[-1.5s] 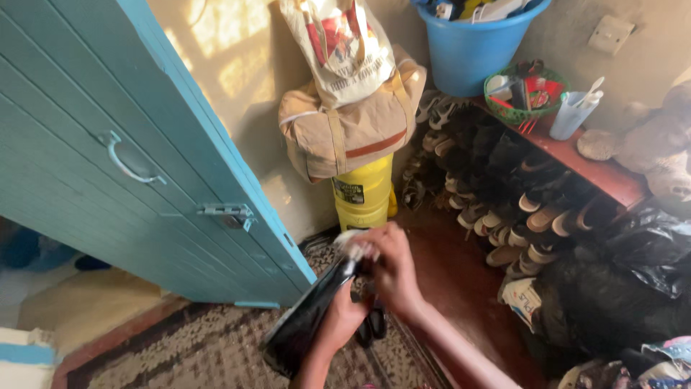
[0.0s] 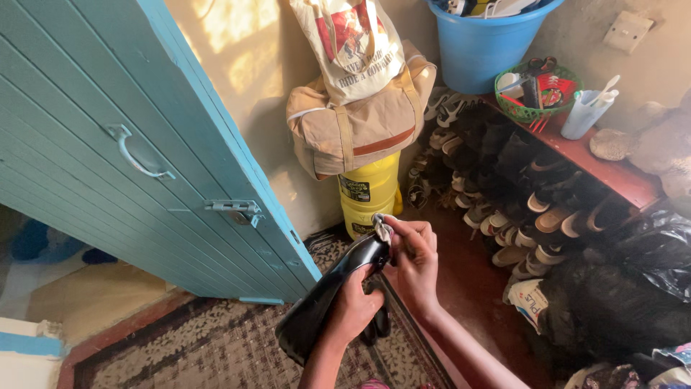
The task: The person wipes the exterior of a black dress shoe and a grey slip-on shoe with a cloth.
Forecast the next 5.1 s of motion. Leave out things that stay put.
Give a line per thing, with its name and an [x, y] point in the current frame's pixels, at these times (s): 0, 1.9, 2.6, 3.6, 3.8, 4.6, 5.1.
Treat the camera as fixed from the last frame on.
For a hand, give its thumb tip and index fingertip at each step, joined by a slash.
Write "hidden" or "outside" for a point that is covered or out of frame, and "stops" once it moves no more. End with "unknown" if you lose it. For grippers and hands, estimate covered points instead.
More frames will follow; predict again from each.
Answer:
black dress shoe: [329, 296] [343, 291] [339, 294] [337, 297] [344, 291] [362, 251] [358, 248]
patterned white cloth: [382, 229] [334, 296] [357, 272] [369, 250] [390, 230] [397, 215] [376, 213]
left hand: [380, 290]/[377, 266] [374, 285]/[375, 270] [380, 279]/[375, 270] [372, 278]/[378, 269] [380, 289]/[386, 265] [377, 276]/[378, 237] [330, 237]/[364, 228]
right hand: [392, 237]/[384, 219] [362, 311]/[341, 296] [364, 303]/[347, 282] [369, 278]/[354, 261] [395, 243]/[391, 228] [396, 237]/[396, 213] [375, 239]/[374, 209]

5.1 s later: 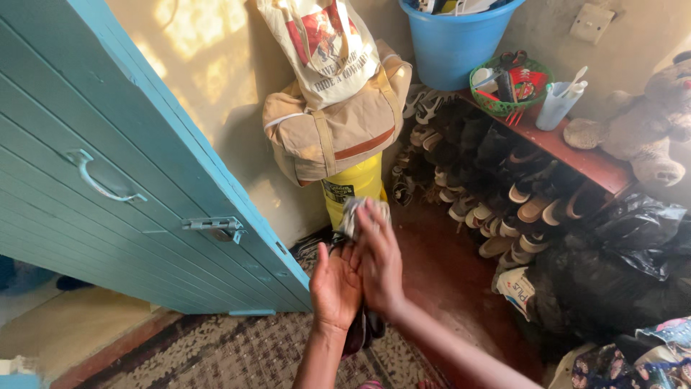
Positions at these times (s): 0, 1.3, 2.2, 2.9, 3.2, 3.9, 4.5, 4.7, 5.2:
black dress shoe: [345, 254] [340, 233] [356, 232] [376, 282] [365, 270] [383, 291] [368, 284] [364, 289] [372, 315]
patterned white cloth: [362, 217] [354, 292] [370, 282] [390, 246] [392, 243] [397, 236] [381, 257] [381, 258] [365, 294]
left hand: [317, 245]/[350, 232] [297, 233]/[326, 219] [319, 228]/[341, 216] [373, 253]/[394, 267] [374, 249]/[375, 280] [387, 267]/[384, 292] [339, 260]/[372, 254] [338, 258]/[382, 254] [347, 280]/[378, 284]
right hand: [363, 243]/[359, 213] [353, 315]/[350, 282] [365, 305]/[368, 275] [404, 248]/[391, 246] [381, 296]/[382, 275] [392, 250]/[391, 237] [374, 276]/[374, 256] [371, 280]/[372, 260] [370, 285]/[371, 296]

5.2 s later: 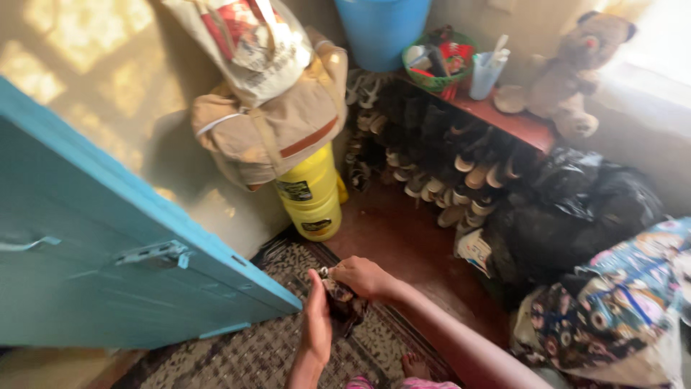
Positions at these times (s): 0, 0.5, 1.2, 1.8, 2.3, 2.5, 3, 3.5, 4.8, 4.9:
black dress shoe: [342, 303] [346, 306] [380, 258] [463, 202] [481, 157] [480, 147] [479, 140] hidden hidden hidden
patterned white cloth: [334, 283] [404, 324] [395, 327] [466, 262] [483, 204] [481, 184] [482, 161] [448, 226] [372, 327] [371, 324]
left hand: [310, 273]/[343, 271] [361, 328]/[353, 318] [371, 314]/[384, 306] [453, 229]/[435, 220] [474, 175]/[459, 168] [471, 164]/[457, 157] [466, 169]/[466, 145] [409, 200]/[404, 195] [354, 306]/[348, 302] [353, 307]/[349, 303]
right hand: [337, 274]/[340, 283] [389, 295]/[384, 291] [393, 297]/[389, 308] [472, 234]/[464, 230] [488, 179]/[480, 175] [490, 162]/[484, 159] [494, 147]/[493, 147] [453, 210]/[448, 213] [365, 310]/[372, 316] [367, 307]/[371, 311]

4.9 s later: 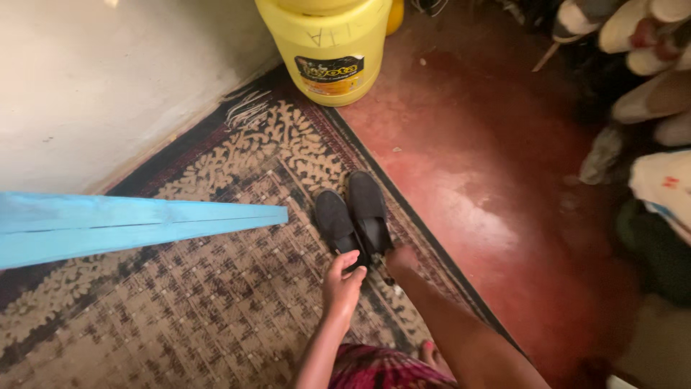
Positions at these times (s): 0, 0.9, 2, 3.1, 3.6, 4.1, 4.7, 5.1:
grey slip-on shoe: [369, 214] [326, 292] hidden hidden hidden outside outside outside
left hand: [362, 267]/[355, 252] [364, 275]/[382, 219] unknown
right hand: [386, 248]/[390, 255] outside unknown

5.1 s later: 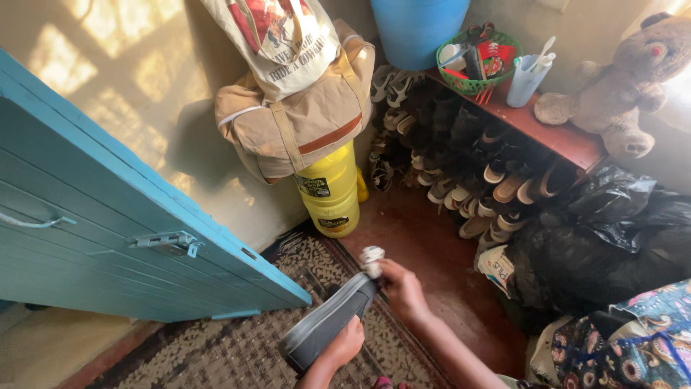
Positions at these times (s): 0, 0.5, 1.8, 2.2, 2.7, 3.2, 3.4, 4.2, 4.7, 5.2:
patterned white cloth: [371, 260] [366, 258] [339, 288] [346, 288] [355, 277] [365, 243] [360, 242] [370, 268] [354, 260] [344, 254]
grey slip-on shoe: [329, 321] [324, 314] [350, 277] [338, 277] [331, 271] [335, 269] [334, 271] [337, 301] [315, 328] [310, 326]
left hand: [357, 327]/[356, 322] [356, 312]/[356, 312] [301, 271]/[349, 260] [310, 263]/[336, 252] [311, 266]/[325, 251] [314, 262]/[332, 250] [314, 262]/[333, 250] [305, 284]/[336, 275] [348, 312]/[349, 299] [352, 314]/[352, 309]
right hand: [368, 284]/[353, 275] [367, 283]/[355, 277] [351, 297]/[340, 282] [351, 291]/[342, 277] [355, 289]/[351, 265] [365, 263]/[359, 243] [358, 263]/[355, 240] [368, 276]/[362, 264] [359, 276]/[348, 267] [352, 274]/[339, 265]

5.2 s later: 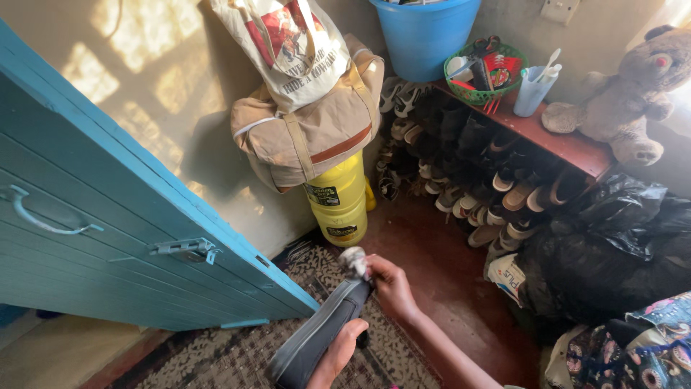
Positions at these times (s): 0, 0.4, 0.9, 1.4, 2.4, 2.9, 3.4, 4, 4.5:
patterned white cloth: [354, 261] [338, 276] [357, 256] [359, 309] [290, 317] [310, 292] [327, 278] [295, 315] [347, 277]
grey slip-on shoe: [320, 334] [311, 340] [320, 332] [319, 312] [318, 317] [301, 324] [306, 316] [326, 301] [329, 294]
left hand: [361, 322]/[361, 317] [356, 321]/[355, 323] [364, 321]/[362, 328] [357, 308]/[364, 309] [331, 302]/[336, 301] [324, 296]/[333, 291] [332, 294]/[342, 286] [331, 300]/[342, 290] [358, 323]/[364, 313]
right hand: [362, 281]/[349, 272] [363, 284]/[347, 270] [371, 262]/[362, 257] [357, 285]/[345, 278] [323, 325]/[301, 312] [317, 307]/[298, 299] [330, 297]/[310, 293] [323, 312]/[305, 310] [346, 291]/[357, 268]

